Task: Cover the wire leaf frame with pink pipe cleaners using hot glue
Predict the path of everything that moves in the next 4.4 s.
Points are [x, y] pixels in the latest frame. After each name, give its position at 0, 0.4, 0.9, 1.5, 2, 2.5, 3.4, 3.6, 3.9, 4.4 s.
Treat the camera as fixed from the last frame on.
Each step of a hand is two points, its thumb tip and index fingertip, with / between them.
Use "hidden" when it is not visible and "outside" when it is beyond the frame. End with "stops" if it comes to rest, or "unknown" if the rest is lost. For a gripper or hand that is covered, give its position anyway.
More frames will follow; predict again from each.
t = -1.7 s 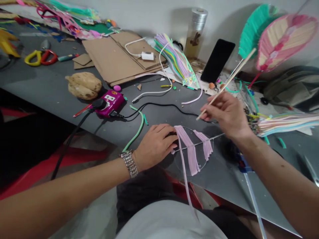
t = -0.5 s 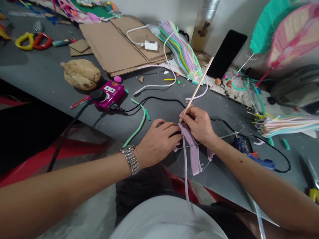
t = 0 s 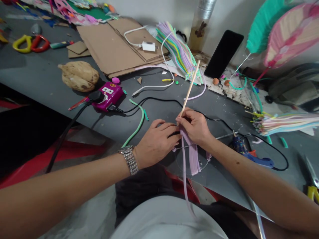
thin wooden stick: [189, 92] [195, 90] [195, 91] [199, 91] [197, 91] [195, 91] [196, 92] stops

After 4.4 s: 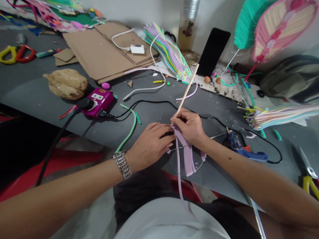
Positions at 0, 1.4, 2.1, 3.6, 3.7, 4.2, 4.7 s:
thin wooden stick: [186, 93] [190, 94] [190, 93] [195, 77] [198, 75] [210, 107] [210, 107]
long pink pipe cleaner: [179, 171] [179, 171] [179, 171] [179, 171] [181, 175] [182, 173] [186, 181]
left hand: [171, 142]/[176, 139] [172, 141]/[176, 138] [171, 141]/[176, 138] [171, 141]/[177, 136] [170, 139]/[175, 132] [169, 124]/[169, 125] [183, 122]/[183, 123]
right hand: [172, 118]/[175, 125] [172, 118]/[175, 125] [172, 118]/[175, 125] [185, 107]/[185, 111] [203, 104]/[201, 106] [186, 125]/[184, 125] [191, 118]/[189, 122]

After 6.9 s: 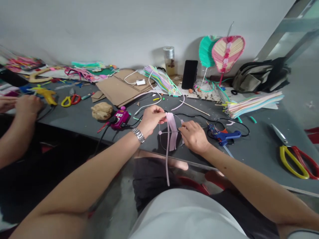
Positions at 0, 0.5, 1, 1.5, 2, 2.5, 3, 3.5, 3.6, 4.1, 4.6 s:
wire leaf frame with pink strips: [174, 132] [179, 132] [177, 133] [177, 133] [179, 131] [178, 132] [175, 132] [176, 132] [176, 132] [183, 126] [204, 123]
long pink pipe cleaner: [167, 150] [172, 151] [170, 148] [169, 149] [175, 146] [174, 149] [173, 153] [174, 154] [175, 155] [179, 145] [222, 155]
left hand: [168, 115]/[164, 113] [174, 115]/[171, 115] [174, 115]/[170, 117] [174, 117]/[171, 119] [167, 118]/[164, 112] [170, 129]/[165, 136] [170, 134]/[168, 130] [167, 133]/[165, 131] [167, 134]/[164, 131] [169, 123]/[170, 128] [200, 131]/[198, 127]
right hand: [182, 132]/[181, 131] [184, 117]/[183, 120] [183, 117]/[182, 121] [182, 118]/[183, 122] [184, 115]/[184, 119] [182, 116]/[182, 120] [176, 118]/[174, 120] [176, 148]/[172, 148] [175, 147]/[172, 146] [182, 134]/[180, 133] [214, 131]/[213, 133]

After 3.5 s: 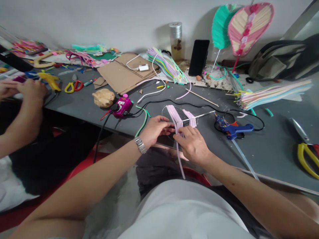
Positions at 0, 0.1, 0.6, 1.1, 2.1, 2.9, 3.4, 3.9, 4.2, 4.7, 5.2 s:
wire leaf frame with pink strips: [180, 122] [180, 122] [188, 115] [214, 112] [229, 135] [213, 137] [208, 138] [203, 138] [201, 137] [198, 137] [191, 135]
long pink pipe cleaner: [177, 145] [178, 146] [183, 136] [232, 149] [265, 164] [246, 145] [239, 147] [239, 145] [228, 147] [224, 145] [219, 143]
left hand: [171, 124]/[168, 120] [171, 124]/[167, 121] [173, 112]/[174, 118] [210, 121]/[207, 116] [236, 122]/[224, 126] [222, 131]/[214, 129] [218, 134]/[211, 133] [209, 135]/[203, 135] [206, 135]/[199, 133] [202, 134]/[197, 132] [195, 131]/[189, 130]
right hand: [180, 139]/[175, 139] [178, 138]/[175, 137] [187, 125]/[184, 123] [225, 122]/[224, 124] [261, 120]/[256, 120] [229, 136]/[217, 136] [224, 139]/[215, 140] [217, 140]/[209, 141] [215, 140]/[207, 140] [211, 141]/[200, 140] [207, 140]/[199, 140]

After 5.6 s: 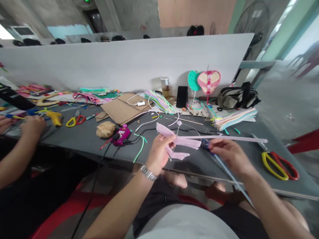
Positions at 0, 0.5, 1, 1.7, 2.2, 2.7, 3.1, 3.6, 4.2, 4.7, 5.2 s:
wire leaf frame with pink strips: [175, 141] [189, 146] [171, 146] [168, 154] [164, 150] stops
long pink pipe cleaner: [212, 137] [203, 175] [158, 173] [158, 180] [158, 170] stops
blue hot glue gun: [208, 145] [208, 145] [208, 145] [208, 145] [208, 145] [208, 145] [204, 146] [205, 139] [158, 148] [156, 150] [156, 151]
left hand: [178, 136]/[173, 134] [187, 142]/[177, 131] [170, 150]/[168, 148] [160, 172]/[164, 171] [156, 169]/[159, 168] [157, 165]/[162, 159] [158, 156]/[162, 154] [157, 152]/[161, 152] stops
right hand: [213, 147]/[212, 143] [193, 149]/[188, 146] [169, 159]/[165, 154] [169, 169]/[166, 163] [173, 161]/[165, 158] [213, 154]/[219, 148] [217, 149]/[218, 141] [217, 140]/[214, 136] [177, 158]/[181, 157] [174, 156]/[177, 158] [176, 156]/[178, 158]

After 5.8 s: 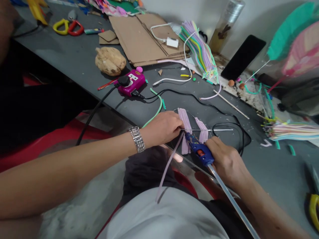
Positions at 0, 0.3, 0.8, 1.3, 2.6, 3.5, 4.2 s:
blue hot glue gun: [200, 150] [200, 151] [200, 151] [200, 149] [217, 127] [209, 131] [210, 131]
right hand: [203, 151]/[207, 157] [203, 151]/[207, 157] [204, 152]/[204, 154] [204, 150]/[205, 156] [202, 133]/[198, 132] [198, 137]/[196, 132] [200, 137]/[194, 133]

